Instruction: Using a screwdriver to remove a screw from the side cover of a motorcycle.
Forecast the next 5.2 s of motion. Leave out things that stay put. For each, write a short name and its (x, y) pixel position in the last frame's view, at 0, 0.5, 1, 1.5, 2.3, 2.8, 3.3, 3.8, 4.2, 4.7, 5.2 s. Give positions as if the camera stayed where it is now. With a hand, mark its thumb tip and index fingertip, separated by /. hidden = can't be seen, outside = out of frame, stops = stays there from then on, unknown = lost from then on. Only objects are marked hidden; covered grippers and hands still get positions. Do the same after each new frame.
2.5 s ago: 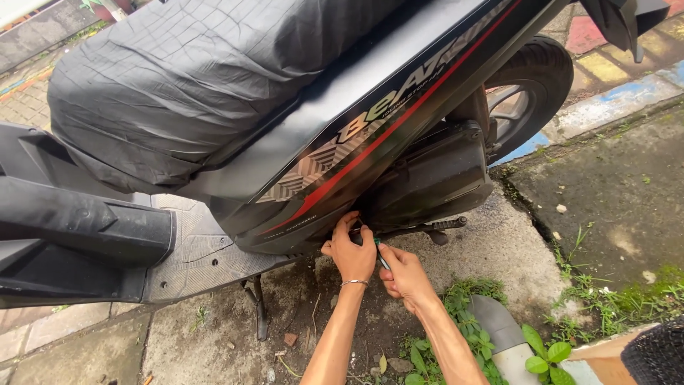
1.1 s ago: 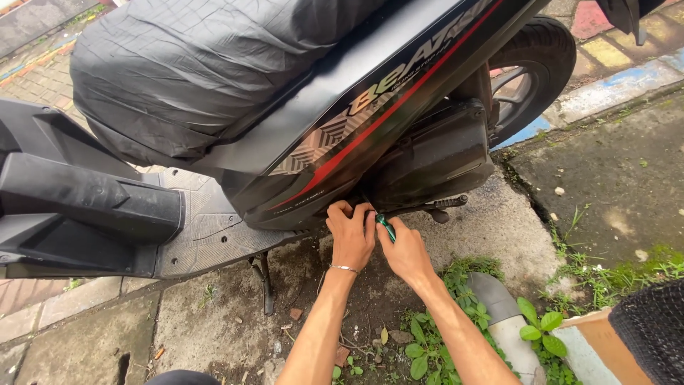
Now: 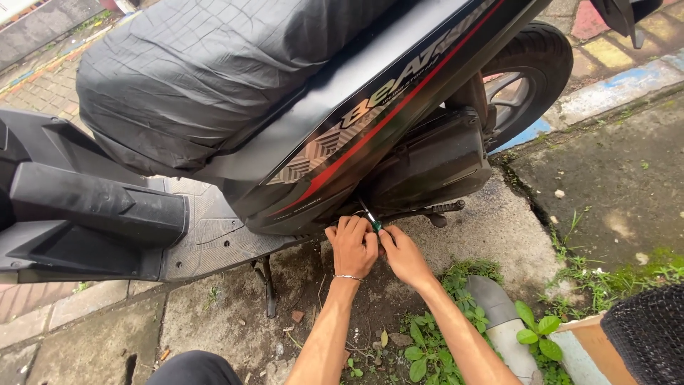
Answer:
green-handled screwdriver: (374, 222) (377, 224) (380, 235) (375, 269) (362, 233) (363, 232) (362, 233) (363, 232) (363, 232) (362, 232) (367, 239)
grey folding passenger footpeg: hidden (337, 231) hidden hidden (336, 260) stops
left hand: (366, 233)/(370, 238) (355, 254)/(357, 262) (353, 244)/(348, 253) (348, 237)/(344, 239) (343, 235)/(344, 211) (343, 241)/(344, 214) (344, 242)/(346, 213) (343, 241)/(345, 213) (343, 240)/(345, 212) (354, 237)/(356, 207) (357, 226)/(366, 200)
right hand: (385, 232)/(379, 235) (384, 234)/(377, 236) (390, 247)/(382, 244) (380, 285)/(371, 279) (368, 246)/(360, 243) (367, 245)/(361, 241) (367, 246)/(360, 242) (367, 244)/(362, 241) (363, 244)/(367, 238) (363, 240)/(360, 237) (369, 237)/(361, 232)

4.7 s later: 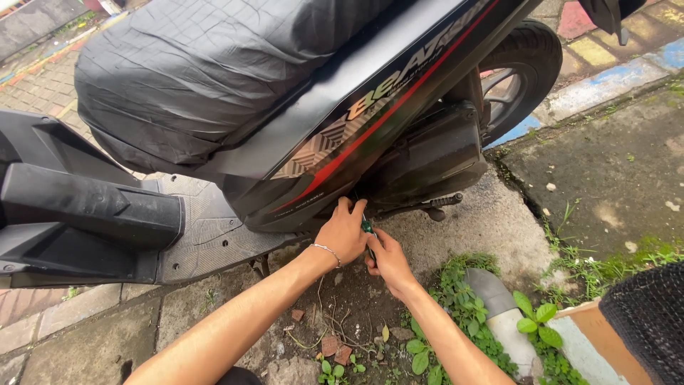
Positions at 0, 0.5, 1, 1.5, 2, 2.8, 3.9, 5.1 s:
left hand: (359, 232)/(360, 203) (362, 221)/(369, 195) (359, 217)/(366, 192) (367, 216)/(368, 198) (370, 215)/(367, 194) (374, 214)/(367, 195) stops
right hand: (369, 235)/(364, 232) (374, 232)/(366, 227) (381, 239)/(361, 243) (372, 237)/(360, 245) (370, 237)/(364, 244) (373, 232)/(364, 240) (376, 235)/(358, 242) (372, 236)/(358, 250)

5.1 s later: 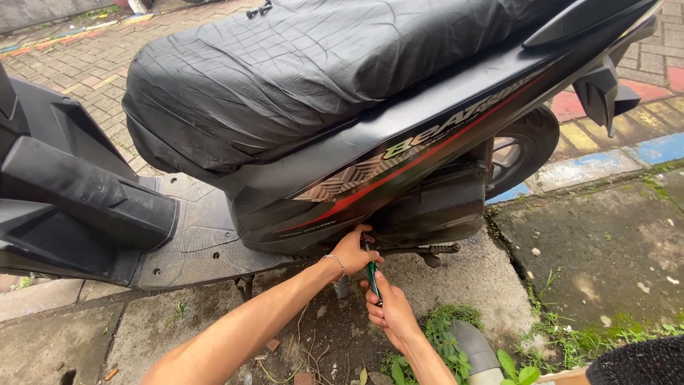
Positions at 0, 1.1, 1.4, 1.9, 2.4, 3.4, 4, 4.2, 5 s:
right hand: (377, 274)/(361, 286) (383, 274)/(369, 277) (383, 268)/(371, 270) (377, 267)/(362, 277) (384, 267)/(367, 277) (372, 270)/(360, 283) (382, 288)/(366, 291) (381, 286)/(366, 290) (371, 285)/(369, 285)

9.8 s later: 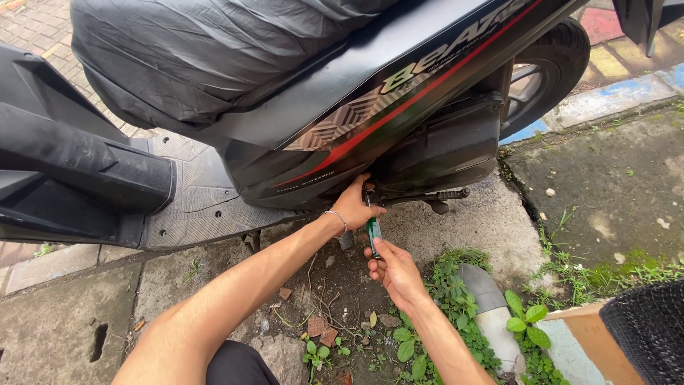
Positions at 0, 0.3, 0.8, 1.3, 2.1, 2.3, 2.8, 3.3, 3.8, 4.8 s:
right hand: (377, 239)/(367, 245) (371, 244)/(377, 238) (382, 238)/(363, 243) (375, 243)/(378, 238) (383, 233)/(366, 240) stops

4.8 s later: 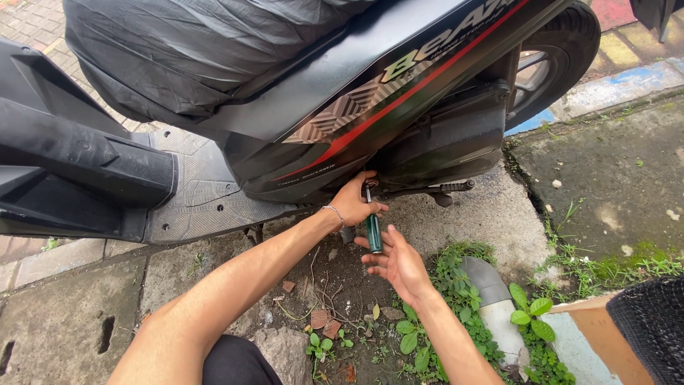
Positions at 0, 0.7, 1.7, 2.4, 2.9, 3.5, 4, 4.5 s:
left hand: (378, 206)/(376, 174) (385, 208)/(378, 175) (386, 211)/(373, 172) (378, 205)/(370, 170) (378, 204)/(370, 169) (390, 203)/(373, 167) (385, 201)/(371, 166) (392, 202)/(372, 165)
right hand: (389, 228)/(369, 235) (378, 236)/(374, 235) (378, 236)/(371, 240) (384, 241)/(365, 244) (387, 237)/(369, 242) (383, 240)/(384, 236) (394, 237)/(377, 233) (391, 237)/(376, 230)

